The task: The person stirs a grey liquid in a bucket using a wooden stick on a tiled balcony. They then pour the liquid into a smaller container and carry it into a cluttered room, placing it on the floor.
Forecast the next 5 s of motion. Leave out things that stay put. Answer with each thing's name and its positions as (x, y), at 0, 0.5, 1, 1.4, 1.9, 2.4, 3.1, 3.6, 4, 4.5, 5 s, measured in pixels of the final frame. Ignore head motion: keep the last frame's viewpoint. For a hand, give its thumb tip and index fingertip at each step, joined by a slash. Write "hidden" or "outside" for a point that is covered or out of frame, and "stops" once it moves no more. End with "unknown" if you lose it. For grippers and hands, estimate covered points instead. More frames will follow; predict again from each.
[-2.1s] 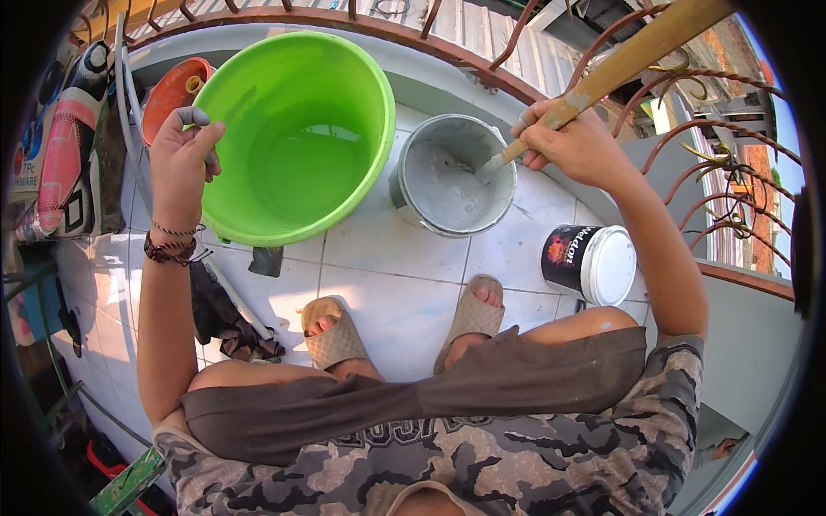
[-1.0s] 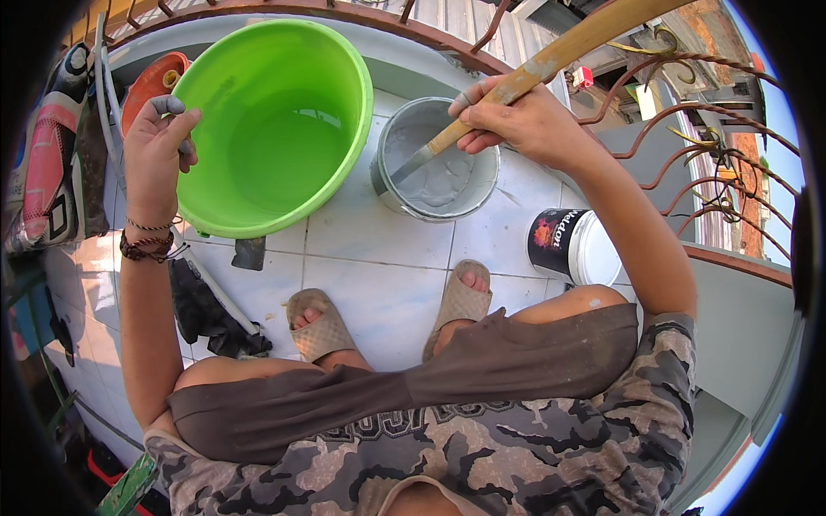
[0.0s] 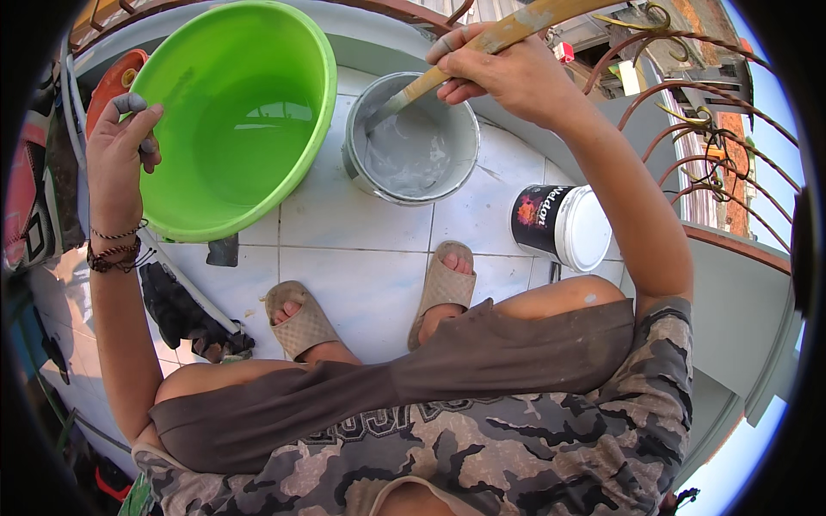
long wooden stirring stick: (475, 52) (481, 43) (499, 57) (499, 63) (499, 69) (506, 76) (487, 60) (514, 69) (525, 72) (496, 65) (498, 89)
left hand: (157, 100)/(152, 98) (169, 86)/(168, 81) (168, 80)/(178, 80) (122, 76)/(188, 54) (125, 91)/(156, 80) (124, 94)/(141, 104) (139, 96)/(156, 95) (146, 102)/(159, 105) (144, 94)/(151, 110) (144, 95)/(151, 108) (131, 104)/(141, 110)
right hand: (450, 66)/(442, 68) (462, 47)/(454, 50) (479, 56)/(472, 60) (489, 59)/(481, 62) (495, 61)/(487, 66) (491, 71)/(485, 73) (478, 53)/(471, 58) (501, 59)/(494, 60) (508, 68)/(500, 68) (475, 70)/(466, 72) (472, 95)/(464, 101)

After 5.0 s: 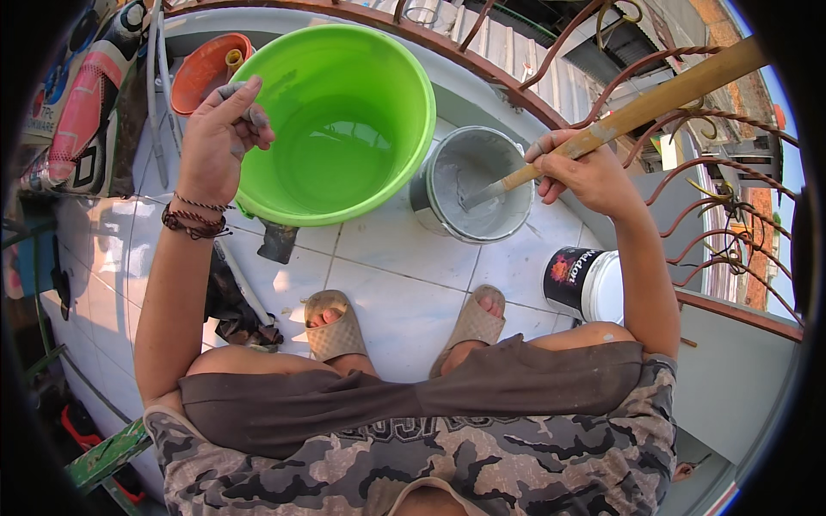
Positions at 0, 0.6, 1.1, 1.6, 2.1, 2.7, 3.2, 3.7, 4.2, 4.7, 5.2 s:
long wooden stirring stick: (561, 155) (547, 146) (559, 140) (615, 181) (669, 201) (669, 202) (662, 197) (658, 196) (652, 194) (644, 190) (635, 191)
right hand: (542, 157)/(533, 161) (533, 159)/(522, 162) (546, 146)/(537, 150) (645, 180)/(633, 174) (727, 221)/(716, 204) (728, 222)/(717, 206) (722, 215)/(711, 199) (714, 212)/(704, 196) (705, 208)/(695, 194) (696, 202)/(686, 186) (684, 208)/(679, 195)

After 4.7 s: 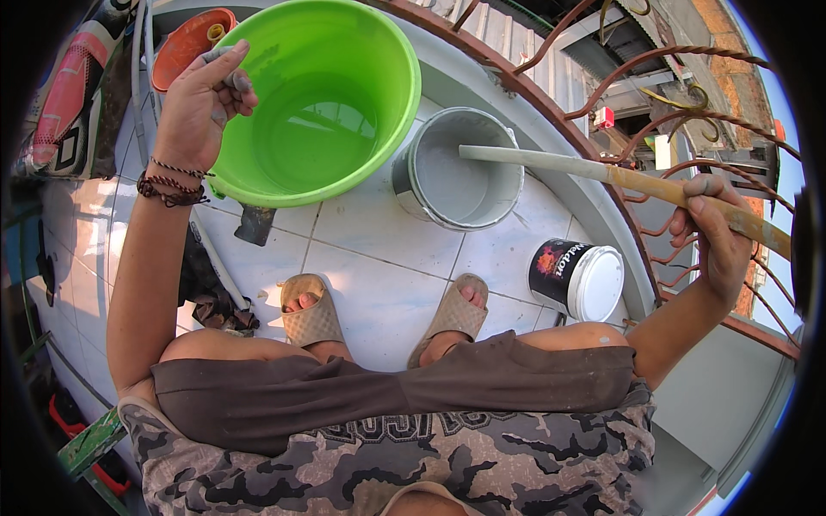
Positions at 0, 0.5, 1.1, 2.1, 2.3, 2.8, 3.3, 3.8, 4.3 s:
long wooden stirring stick: (643, 182) (633, 183) (608, 235) (663, 284) (666, 288) (633, 252) (671, 277) (617, 239) (648, 267)
right hand: (698, 199)/(687, 182) (684, 204)/(679, 190) (642, 256)/(635, 245) (712, 322)/(705, 315) (717, 328)/(711, 319) (671, 279)/(665, 271) (728, 312)/(714, 300) (673, 237)/(646, 241) (702, 273)/(685, 276)

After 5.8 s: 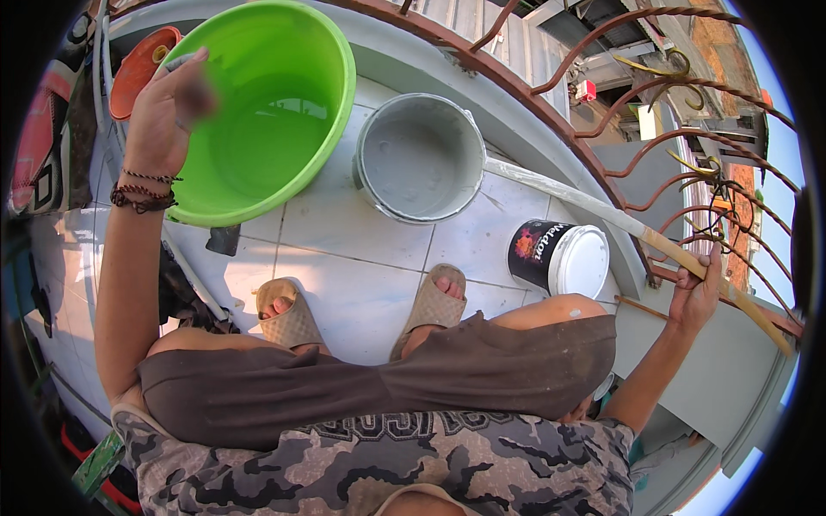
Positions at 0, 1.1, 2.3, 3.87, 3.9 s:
long wooden stirring stick: (658, 241) (625, 228) (609, 240) (638, 254) (642, 257)
right hand: (717, 252)/(695, 253) (673, 260)/(666, 248) (640, 298)/(646, 277) (693, 268)/(680, 268) (696, 270)/(682, 270)

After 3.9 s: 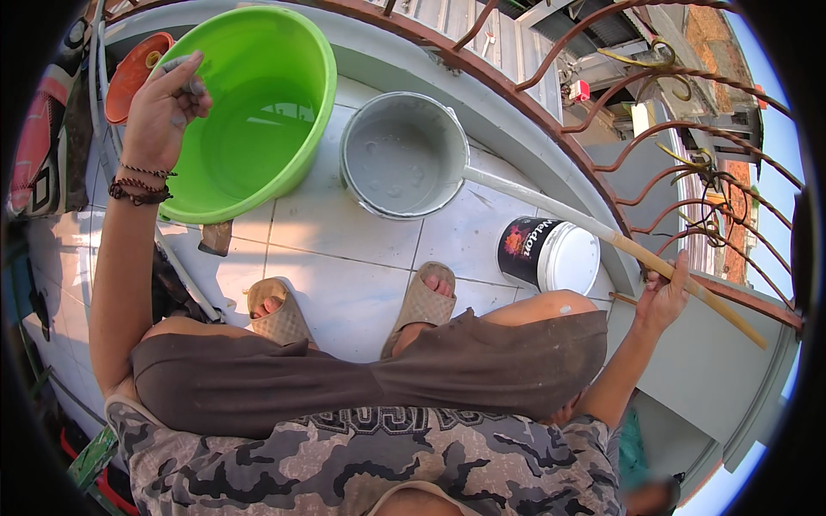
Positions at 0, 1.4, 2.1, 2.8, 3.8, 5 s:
long wooden stirring stick: (629, 246) (638, 245) (641, 271) (644, 262) (601, 253) (567, 260)
left hand: (189, 60)/(192, 65) (194, 52)/(195, 60) (204, 43)/(206, 51) (209, 45)/(214, 51) (184, 54)/(194, 52) (187, 51)/(197, 48)
right hand: (683, 258)/(669, 258) (688, 269)/(682, 261) (671, 318)/(681, 318) (674, 314)/(684, 314) (610, 283)/(603, 277) (592, 280)/(578, 267)

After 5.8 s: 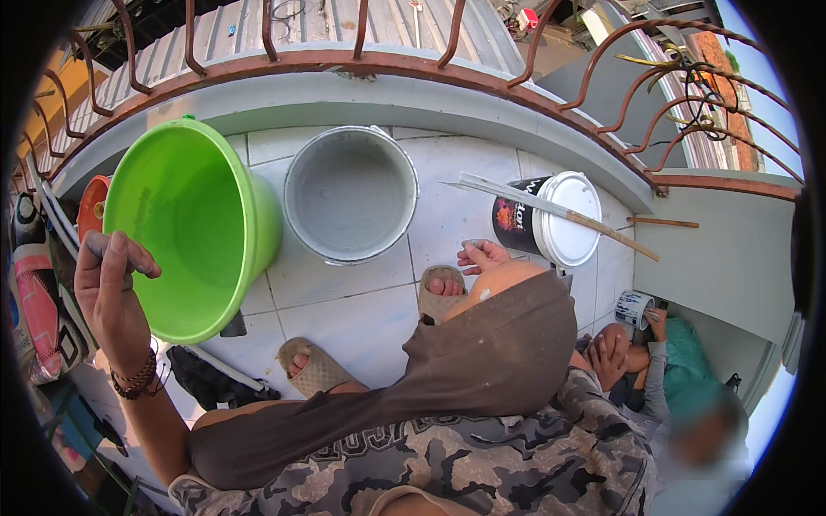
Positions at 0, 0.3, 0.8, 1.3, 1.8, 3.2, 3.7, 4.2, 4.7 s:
long wooden stirring stick: (568, 214) (568, 214) (552, 213) (549, 221) (481, 298) (336, 460) (334, 442) (328, 438) (328, 438)
small black paint tub with white lid: (547, 218) (547, 218) (543, 217) (546, 219) (481, 287) (338, 473) (340, 471) (330, 483) (330, 483)
left hand: (120, 240)/(129, 258) (319, 388)/(295, 371) (564, 259)/(517, 244) (554, 228)/(529, 237) (477, 310)/(464, 326) (342, 505)/(351, 494) (344, 508)/(361, 500) outside outside
right hand: (476, 251)/(468, 247) (580, 269)/(560, 265) (609, 207)/(581, 212) (591, 205)/(572, 209) (529, 252)/(514, 255) (327, 487)/(321, 441) (446, 238)/(455, 233) (409, 205)/(414, 216) (380, 170)/(384, 189)

